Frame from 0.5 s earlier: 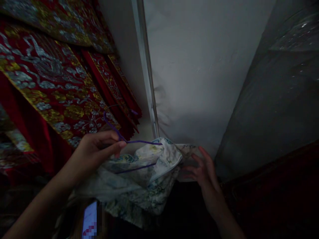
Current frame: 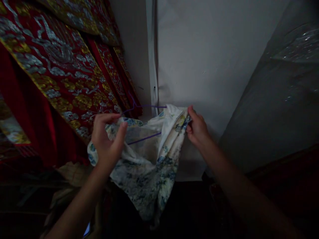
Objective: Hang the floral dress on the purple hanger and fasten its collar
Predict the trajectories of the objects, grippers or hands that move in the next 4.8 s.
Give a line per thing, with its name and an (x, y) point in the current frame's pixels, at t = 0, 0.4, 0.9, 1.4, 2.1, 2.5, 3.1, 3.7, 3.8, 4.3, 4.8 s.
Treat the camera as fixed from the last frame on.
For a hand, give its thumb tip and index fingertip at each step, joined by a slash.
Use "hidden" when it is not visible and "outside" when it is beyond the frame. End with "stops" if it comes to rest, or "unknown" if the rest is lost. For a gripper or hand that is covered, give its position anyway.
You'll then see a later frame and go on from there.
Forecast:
white dress with blue floral print: (147, 169) (161, 156) (161, 152) (161, 151) (160, 153) (156, 151) (159, 157) (160, 155) stops
purple wire hanger: (137, 114) (156, 106) stops
left hand: (127, 124)/(123, 119) (161, 163)/(161, 150) (160, 179)/(154, 171) (160, 186)/(161, 179) (165, 186)/(166, 182) (172, 182)/(175, 181) (160, 124)/(160, 119) (165, 126)/(166, 127) (165, 126)/(168, 127) (161, 122)/(165, 123) (164, 122)/(167, 120)
right hand: (190, 103)/(188, 118) (210, 111)/(205, 121) (171, 172)/(171, 171) (160, 180)/(161, 186) (166, 168)/(164, 175) (163, 120)/(162, 125) (166, 128)/(164, 134) (168, 129)/(167, 136) (168, 129)/(168, 136) (168, 126)/(169, 135) (166, 127)/(167, 135)

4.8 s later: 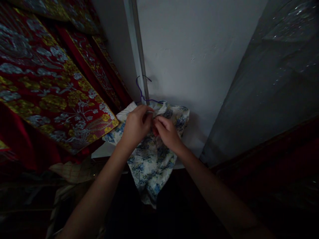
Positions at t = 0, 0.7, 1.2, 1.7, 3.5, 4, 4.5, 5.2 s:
white dress with blue floral print: (151, 149) (148, 152) (146, 159) (149, 157) (156, 169) (158, 179) (141, 171) (148, 154)
left hand: (150, 116)/(154, 113) (150, 128)/(150, 128) (159, 127)/(159, 127) (150, 116)/(152, 116) (159, 195)/(161, 185) (146, 188)/(147, 188) (115, 179)/(116, 180) (114, 122)/(121, 115)
right hand: (153, 121)/(154, 129) (147, 125)/(148, 132) (158, 116)/(158, 122) (160, 120)/(161, 127) (171, 175)/(152, 175) (162, 151)/(162, 150) (158, 131)/(159, 133) (177, 121)/(181, 100)

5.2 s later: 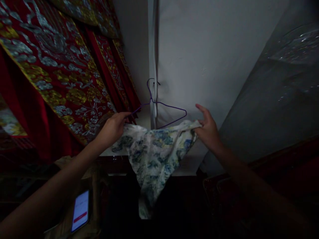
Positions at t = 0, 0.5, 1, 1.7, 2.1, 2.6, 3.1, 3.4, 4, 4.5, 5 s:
white dress with blue floral print: (156, 154) (165, 149) (156, 147) (126, 191) (132, 172) (144, 145) (142, 151) (144, 152) (149, 145) (156, 146) (160, 151)
purple wire hanger: (154, 111) (154, 111) (154, 111) (123, 131) (158, 125) (160, 108) stops
left hand: (126, 120)/(132, 114) (123, 114)/(124, 113) (125, 117)/(122, 111) (139, 126)/(139, 127) (153, 138)/(152, 126) (144, 160)/(140, 154) (143, 177)/(139, 169) (146, 179)/(142, 171) (152, 181)/(147, 170) (161, 190)/(168, 189) (158, 127)/(157, 115)
right hand: (186, 125)/(191, 106) (196, 110)/(189, 116) (203, 118)/(183, 121) (157, 153)/(158, 127) (172, 145)/(176, 123) (173, 133)/(176, 115) (158, 168)/(158, 177) (160, 171)/(158, 176) (164, 179)/(164, 189) (169, 128)/(168, 135) (167, 127)/(165, 135)

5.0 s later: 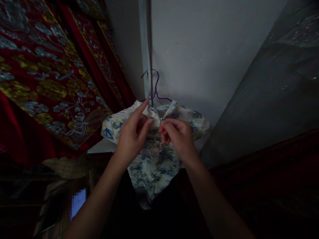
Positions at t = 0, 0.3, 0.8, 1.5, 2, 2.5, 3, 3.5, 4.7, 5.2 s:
white dress with blue floral print: (155, 149) (152, 150) (152, 147) (158, 144) (152, 185) (143, 185) (163, 197) (141, 164) (165, 150) (167, 149)
left hand: (152, 123)/(151, 110) (147, 118)/(152, 124) (151, 117)/(152, 121) (123, 142)/(120, 149) (148, 158)/(141, 152) (150, 181)/(165, 167) (151, 191)/(148, 195) (128, 160)/(127, 165) (127, 113)/(135, 110) (129, 106)/(136, 107)
right hand: (162, 123)/(160, 132) (160, 129)/(158, 137) (156, 134)/(156, 141) (152, 160)/(151, 169) (159, 165)/(158, 175) unknown

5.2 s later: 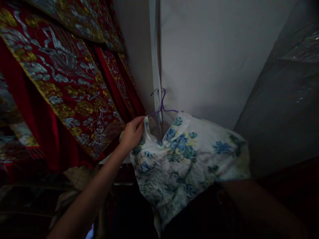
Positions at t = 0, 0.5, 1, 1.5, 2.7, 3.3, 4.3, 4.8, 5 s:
white dress with blue floral print: (179, 163) (171, 157) (179, 161) (172, 153) (157, 177) (163, 155) (162, 155) (161, 153) (161, 153)
purple wire hanger: (162, 112) (162, 112) (162, 112) (162, 112) (148, 129) (161, 117) stops
left hand: (143, 120)/(148, 120) (131, 128)/(134, 125) (153, 117)/(152, 105) (158, 131)/(157, 118) (128, 130)/(128, 125) (166, 167)/(169, 159) (172, 187)/(172, 186) (173, 187)/(175, 187) (172, 187)/(174, 188)

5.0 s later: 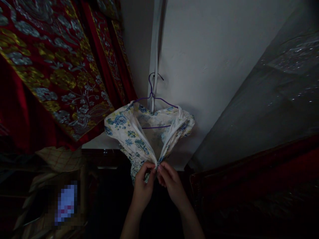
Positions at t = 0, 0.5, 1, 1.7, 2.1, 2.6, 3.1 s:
white dress with blue floral print: (149, 139) (148, 137) (147, 136) (152, 137) (153, 141) (161, 164) (154, 186)
left hand: (156, 169)/(157, 170) (153, 167)/(154, 167) (159, 169)/(160, 170) (129, 95)/(131, 102) (109, 142)/(109, 145) (145, 150)/(148, 152) (149, 171)/(153, 180)
right hand: (159, 165)/(158, 174) (159, 147)/(156, 155) (164, 112)/(162, 118) (154, 132)/(154, 139) (152, 160)/(152, 171) (162, 172)/(153, 162) (161, 155)/(159, 158)

